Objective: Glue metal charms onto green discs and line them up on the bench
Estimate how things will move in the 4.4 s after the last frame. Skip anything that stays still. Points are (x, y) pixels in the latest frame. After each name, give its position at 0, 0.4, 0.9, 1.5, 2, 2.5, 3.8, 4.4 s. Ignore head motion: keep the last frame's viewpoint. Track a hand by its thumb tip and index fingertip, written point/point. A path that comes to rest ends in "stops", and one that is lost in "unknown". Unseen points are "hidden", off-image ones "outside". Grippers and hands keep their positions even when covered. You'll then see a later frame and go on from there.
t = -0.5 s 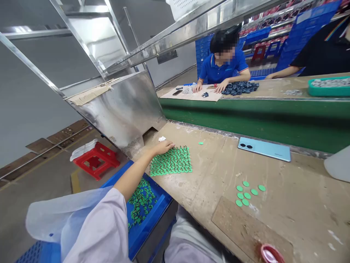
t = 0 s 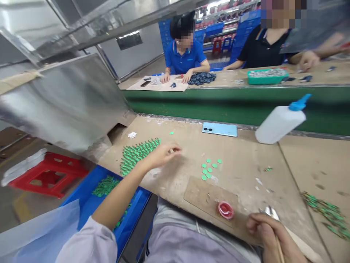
thin wooden glue brush: (279, 247) outside (264, 250) (258, 239) (259, 239) (267, 242) (273, 224) (254, 212)
green disc: (204, 166) (204, 166) (204, 166) (204, 166) (204, 166) (205, 165) (213, 203) (212, 208)
left hand: (179, 153)/(181, 152) (210, 178)/(212, 167) (201, 170)/(203, 163) (185, 163)/(179, 156) (199, 166)/(202, 164) (203, 167)/(210, 169) (218, 205)/(214, 201) (214, 205)/(217, 204)
right hand: (262, 226)/(252, 219) (295, 253)/(263, 229) (249, 220)/(238, 208) (241, 218)/(234, 209) (243, 220)/(233, 211) (254, 223)/(239, 205) (247, 212)/(240, 215) (236, 203)/(231, 209)

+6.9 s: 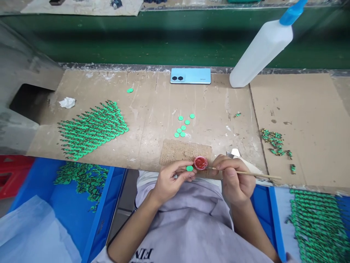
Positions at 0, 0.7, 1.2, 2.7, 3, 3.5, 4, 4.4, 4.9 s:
thin wooden glue brush: (244, 173) (232, 184) (239, 178) (228, 185) (225, 190) (239, 196) (233, 193) (225, 195) (224, 212)
left hand: (193, 172)/(194, 165) (195, 174)/(195, 165) (195, 174)/(195, 166) (196, 175)/(196, 167) (195, 175)/(196, 167) (197, 177)/(195, 170) (197, 177)/(195, 170) (195, 177)/(196, 170) (195, 177)/(195, 172)
right hand: (226, 170)/(216, 171) (210, 177)/(201, 180) (213, 169)/(207, 172) (206, 176)/(200, 180) (200, 178)/(195, 182) (211, 183)/(202, 183) (208, 182)/(200, 185) (199, 186)/(196, 186) (200, 191)/(191, 189)

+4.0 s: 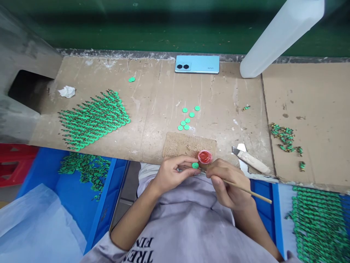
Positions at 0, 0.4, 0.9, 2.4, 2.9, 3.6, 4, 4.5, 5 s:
thin wooden glue brush: (240, 188) (230, 190) (229, 207) (307, 184) (302, 155) (238, 188) stops
green disc: (195, 166) (195, 166) (194, 167) (195, 169) (193, 168) (199, 176) (200, 180) (201, 189) (201, 194)
green and gold metal charm: hidden hidden hidden hidden (281, 145) (205, 176) (205, 178) (204, 185) (204, 189)
left hand: (201, 171)/(199, 163) (199, 170)/(199, 164) (198, 170)/(198, 166) (201, 177)/(200, 165) (196, 173)/(194, 165) (205, 183)/(204, 172) (209, 187)/(205, 177) (209, 194)/(203, 191) (209, 200)/(198, 196)
right hand: (213, 176)/(205, 179) (203, 180)/(200, 180) (204, 185)/(195, 183) (303, 165)/(278, 160) (281, 145)/(277, 144) (207, 176)/(207, 175) (209, 176)/(206, 178) (206, 181)/(206, 186) (204, 185)/(204, 187)

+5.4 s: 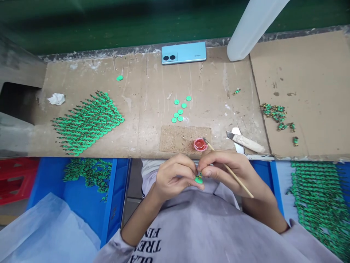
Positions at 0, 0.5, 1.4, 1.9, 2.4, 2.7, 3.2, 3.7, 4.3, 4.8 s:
green and gold metal charm: (200, 175) (200, 175) (203, 175) (202, 178) (204, 181) (202, 181) (205, 178) (203, 177) (203, 170) (201, 171)
left hand: (207, 188)/(196, 183) (205, 186)/(188, 183) (209, 189)/(185, 183) (204, 185)/(187, 188) (205, 183)/(186, 192) (205, 184)/(184, 192) (213, 193)/(190, 185) (203, 179)/(186, 188) (203, 178)/(184, 184) (202, 182)/(178, 184)
right hand: (199, 171)/(199, 177) (199, 174)/(202, 176) (203, 173)/(205, 174) (202, 176)/(204, 175) (202, 178)/(209, 174) (201, 177)/(206, 172) (204, 175)/(209, 170) (202, 173)/(206, 169) (206, 165)/(205, 162) (201, 170)/(200, 167)

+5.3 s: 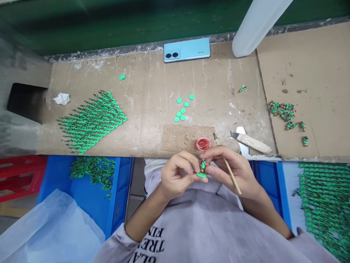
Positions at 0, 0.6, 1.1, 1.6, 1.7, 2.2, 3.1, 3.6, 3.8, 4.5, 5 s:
thin wooden glue brush: (228, 167) (226, 166) (224, 165) (223, 165) (223, 166) (226, 166) (226, 164) (226, 165) (232, 176) (232, 176) (227, 177)
green disc: (201, 175) (202, 173) (201, 175) (201, 177) (201, 177) (201, 178) (205, 178) (204, 183) (202, 180) (205, 178) (201, 180)
green and gold metal charm: (203, 167) (202, 165) (201, 167) (201, 168) (201, 168) (202, 169) (205, 170) (203, 174) (201, 171) (205, 168) (200, 170)
left hand: (213, 183)/(191, 177) (204, 174)/(198, 180) (207, 177)/(192, 179) (203, 176)/(183, 184) (203, 176)/(181, 184) (208, 179)/(184, 183) (214, 189)/(187, 180) (209, 186)/(183, 190) (205, 182)/(184, 190) (206, 182)/(188, 183) (202, 182)/(179, 188)
right hand: (203, 170)/(201, 160) (201, 166)/(199, 160) (200, 167)/(199, 161) (199, 170)/(199, 165) (198, 170)/(200, 165) (203, 167)/(201, 165) (202, 166)/(201, 165) (205, 172)/(204, 165) (207, 184)/(208, 180) (209, 182)/(207, 181) (207, 181)/(203, 182)

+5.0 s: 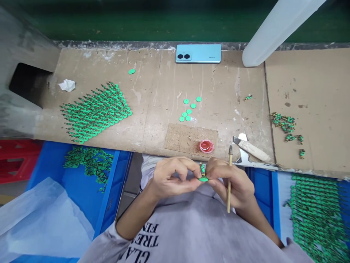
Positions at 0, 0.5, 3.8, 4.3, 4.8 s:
thin wooden glue brush: (229, 179) (228, 177) (250, 165) (279, 168) (232, 141)
left hand: (204, 181)/(181, 185) (203, 180)/(190, 185) (102, 89)/(111, 91) (184, 118)/(187, 113) (175, 118)/(174, 119)
right hand: (209, 181)/(205, 181) (204, 178)/(203, 180) (256, 171)/(226, 158) (261, 156)/(254, 152) (215, 140)/(211, 148)

